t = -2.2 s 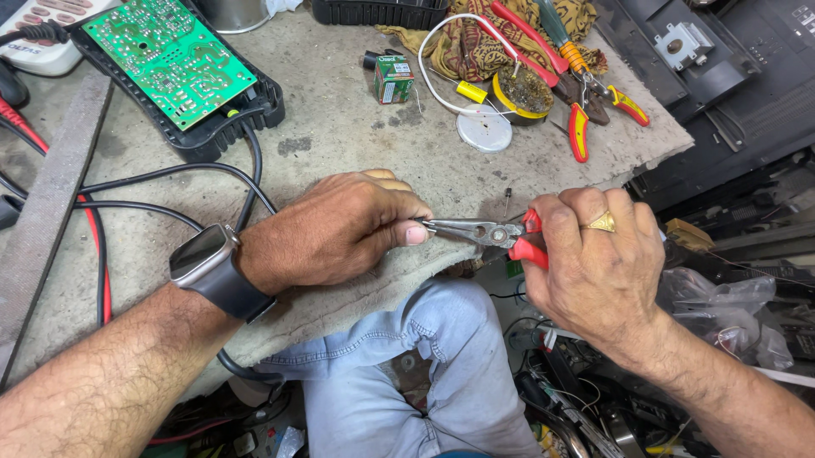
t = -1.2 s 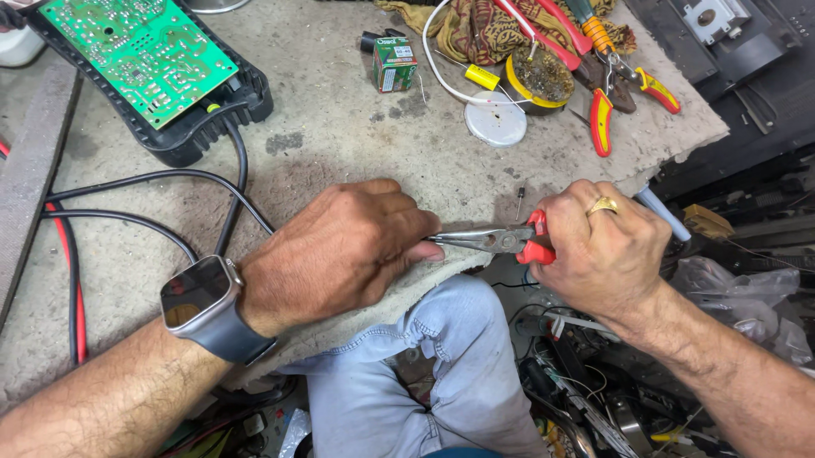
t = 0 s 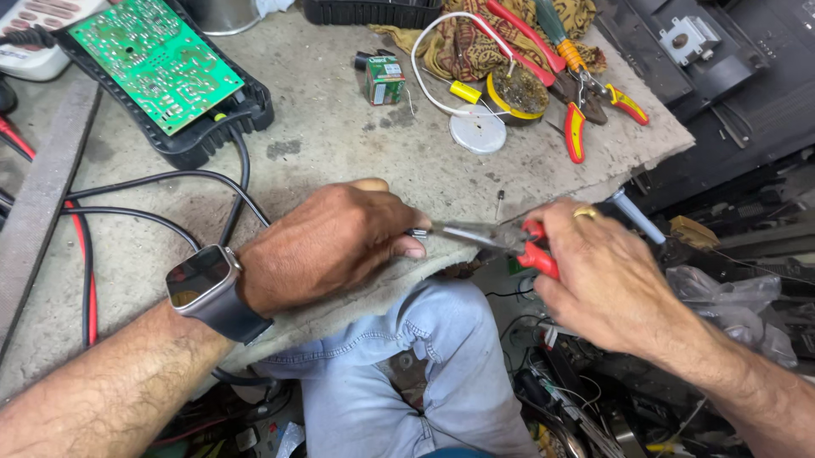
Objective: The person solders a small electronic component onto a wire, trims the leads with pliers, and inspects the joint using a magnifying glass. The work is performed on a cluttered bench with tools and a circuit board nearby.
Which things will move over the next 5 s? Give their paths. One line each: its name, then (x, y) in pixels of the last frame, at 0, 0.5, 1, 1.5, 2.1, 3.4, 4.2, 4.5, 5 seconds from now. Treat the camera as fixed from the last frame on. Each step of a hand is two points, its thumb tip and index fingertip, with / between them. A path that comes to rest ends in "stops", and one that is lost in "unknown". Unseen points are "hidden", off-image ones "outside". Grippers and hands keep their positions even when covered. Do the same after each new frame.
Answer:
red-handled needle-nose pliers: (509, 239) (563, 165) (548, 167) stops
black cable with pin connector: (418, 233) (411, 219) (413, 216) (411, 207) (413, 218) (411, 206) (410, 205) (414, 210) (415, 210)
left hand: (422, 257)/(418, 231) (404, 240)/(426, 191) (398, 233)/(420, 168) (394, 224)/(419, 157) (389, 237)/(428, 164) (398, 210)/(411, 201) (397, 214)/(408, 190) (401, 218)/(415, 189) (397, 220)/(415, 166)
right hand: (547, 279)/(543, 226) (557, 212)/(590, 158) (575, 208)/(560, 146) (484, 220)/(499, 187) (417, 233)/(431, 211) (460, 195)/(452, 200) (437, 220)/(440, 197) (425, 228)/(434, 198) (415, 232)/(418, 191)

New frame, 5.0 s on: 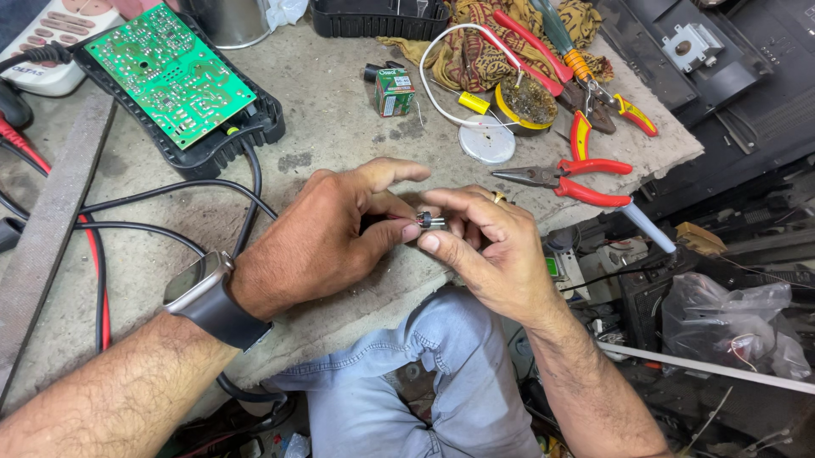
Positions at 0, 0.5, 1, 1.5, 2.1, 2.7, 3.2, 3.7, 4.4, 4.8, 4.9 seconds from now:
left hand: (408, 231)/(425, 177) (402, 235)/(405, 220) (392, 250)/(406, 221) (401, 219)/(400, 196) (394, 243)/(407, 225) (408, 253)/(404, 221) (407, 238)/(402, 213) (396, 235)/(401, 211) (400, 228)/(389, 215) (414, 227)/(392, 207) (418, 233)/(410, 204)
right hand: (426, 242)/(428, 201) (432, 237)/(434, 215) (438, 234)/(437, 210) (444, 235)/(436, 212) (433, 238)/(432, 213) (424, 244)/(431, 227) (426, 241)/(425, 222) (436, 232)/(432, 211) (438, 229)/(437, 221) (444, 221)/(444, 211) (447, 220)/(447, 208)

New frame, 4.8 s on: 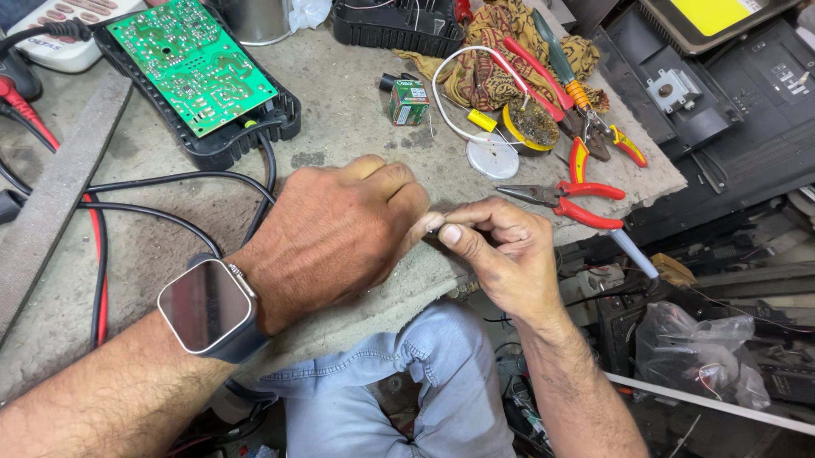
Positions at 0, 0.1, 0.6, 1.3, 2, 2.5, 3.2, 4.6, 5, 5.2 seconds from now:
black cable with pin connector: (438, 229) (440, 224) (451, 221) (455, 221) (431, 226) (446, 215) (443, 212) (423, 218) (420, 218) (417, 214)
left hand: (422, 234)/(402, 213) (427, 240)/(421, 212) (408, 234)/(416, 206) (416, 250)/(426, 225) (420, 241)/(409, 220) (429, 232)/(421, 214) (427, 236)/(414, 218) (402, 245)/(400, 231) (398, 241)/(401, 224) (392, 236)/(397, 219)
right hand: (447, 232)/(447, 222) (450, 231)/(450, 219) (468, 226)/(472, 212) (464, 227)/(470, 212) (442, 232)/(445, 224) (457, 223)/(461, 211) (456, 222)/(458, 210) (433, 225)/(433, 211) (433, 225)/(436, 205) (434, 225)/(435, 202)

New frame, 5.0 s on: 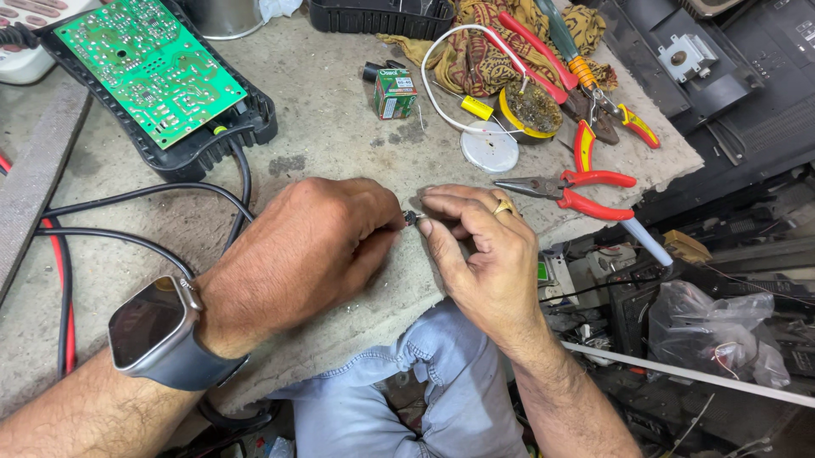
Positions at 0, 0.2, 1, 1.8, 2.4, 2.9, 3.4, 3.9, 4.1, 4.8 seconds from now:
left hand: (388, 245)/(390, 226) (382, 240)/(387, 221) (398, 242)/(388, 223) (392, 233)/(388, 216) stops
right hand: (426, 224)/(429, 202) (428, 224)/(427, 200) (423, 224)/(425, 213) (436, 217)/(437, 209) (429, 223)/(427, 199) (430, 227)/(441, 177) (427, 223)/(443, 175) (430, 223)/(443, 180) (430, 225)/(434, 197) (429, 228)/(431, 202)

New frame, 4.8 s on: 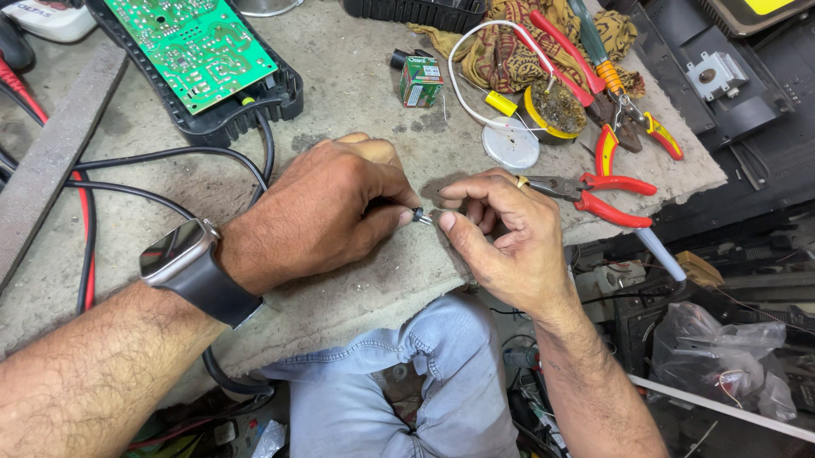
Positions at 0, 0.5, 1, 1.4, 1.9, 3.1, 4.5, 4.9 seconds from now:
yellow and red wire cutter: (625, 116) (625, 116) (625, 116) (625, 116) (625, 116) (625, 116) (473, 225) (466, 230)
black cable with pin connector: (419, 214) (407, 208) (392, 217) (360, 203) (355, 172) (390, 193) (413, 203) (414, 205)
left hand: (407, 220)/(405, 205) (397, 212)/(402, 199) (379, 219)/(391, 210) (353, 198)/(360, 191) (346, 173)/(348, 167) (377, 196)/(375, 188) (393, 205)/(390, 197) (396, 214)/(388, 200)
right hand: (443, 219)/(448, 193) (448, 211)/(460, 166) (539, 182)/(540, 151) (585, 153)/(571, 133) (504, 171)/(516, 145) (560, 156)/(578, 135) (521, 276)/(489, 198) (517, 280)/(488, 205)

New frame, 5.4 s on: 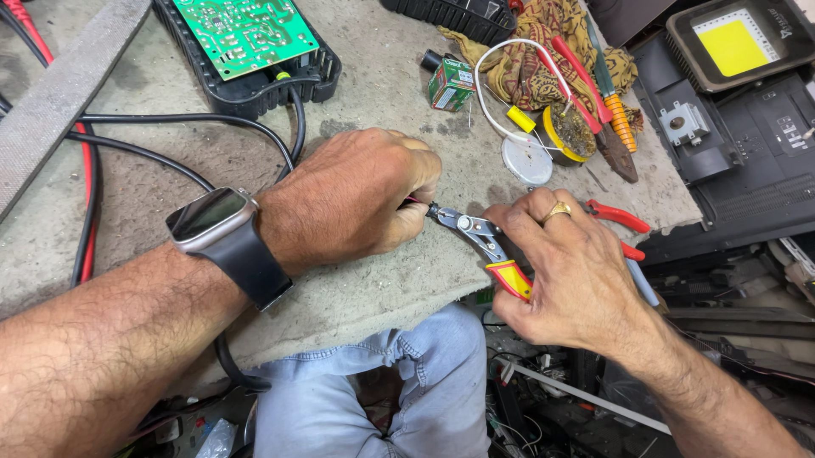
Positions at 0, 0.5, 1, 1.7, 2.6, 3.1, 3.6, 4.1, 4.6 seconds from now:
yellow and red wire cutter: (483, 235) (481, 236) (479, 236) (780, 136) (776, 190) stops
black cable with pin connector: (433, 210) (433, 211) (432, 210) (424, 223) (432, 227) (406, 228) (402, 228) (405, 229) (409, 234)
small thin metal pick: hidden hidden hidden (593, 182) (525, 213) (466, 239) (467, 208) (426, 238) (416, 239)
left hand: (413, 217)/(406, 201) (411, 215)/(405, 200) (412, 213)/(407, 201) (409, 233)/(397, 215) (420, 239)/(428, 219) (409, 246)/(397, 231) (402, 246)/(394, 226) (404, 248)/(395, 229) (408, 254)/(398, 234)
right hand: (510, 285)/(492, 217) (506, 287)/(490, 219) (506, 287)/(490, 220) (664, 180)/(730, 117) (609, 159)/(616, 163) (486, 240)/(493, 215) (475, 218)/(484, 211) (433, 248)/(443, 229) (426, 250)/(435, 238)

